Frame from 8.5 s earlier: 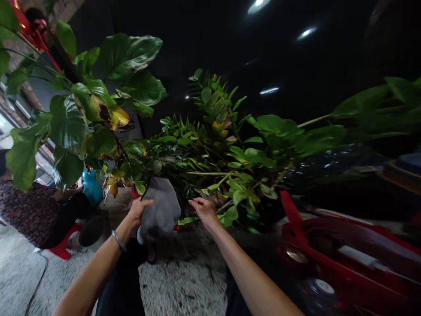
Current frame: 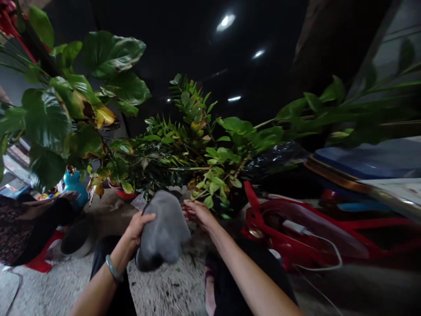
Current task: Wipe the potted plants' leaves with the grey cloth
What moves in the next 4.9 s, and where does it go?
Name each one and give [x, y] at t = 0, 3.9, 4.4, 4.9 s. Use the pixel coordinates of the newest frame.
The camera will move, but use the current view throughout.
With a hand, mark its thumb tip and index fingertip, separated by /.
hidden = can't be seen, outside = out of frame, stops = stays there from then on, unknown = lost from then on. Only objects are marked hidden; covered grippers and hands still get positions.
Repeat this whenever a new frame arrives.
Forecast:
grey cloth: [163, 230] [180, 269] [181, 253] hidden
left hand: [157, 219]/[154, 217] [183, 237]/[180, 232] [184, 230]/[178, 229] unknown
right hand: [184, 203]/[185, 204] [203, 194]/[206, 194] [202, 195]/[204, 195] [201, 195]/[203, 196]

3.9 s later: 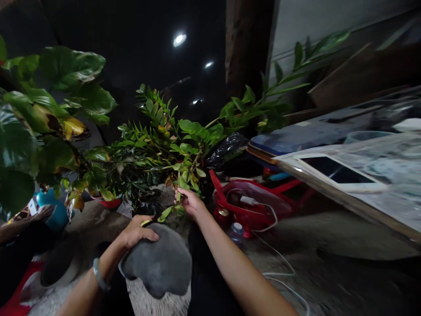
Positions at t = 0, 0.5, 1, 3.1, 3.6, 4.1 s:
grey cloth: [160, 261] [161, 246] hidden [158, 244] [160, 236] [141, 246]

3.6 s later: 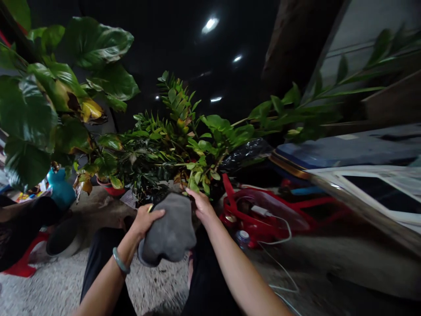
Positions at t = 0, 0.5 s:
grey cloth: [168, 230] [146, 235]
left hand: [163, 208]/[157, 211] [141, 215]/[138, 219]

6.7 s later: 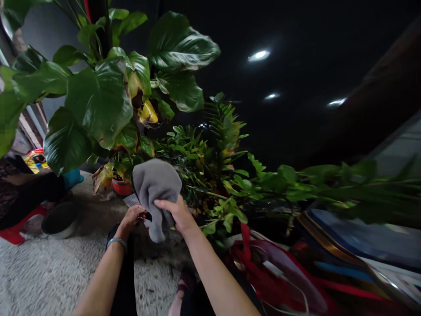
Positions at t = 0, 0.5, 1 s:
grey cloth: [157, 190] [162, 202] [180, 201]
right hand: [154, 204]/[155, 196] [161, 211]/[159, 203] [178, 207]/[179, 201]

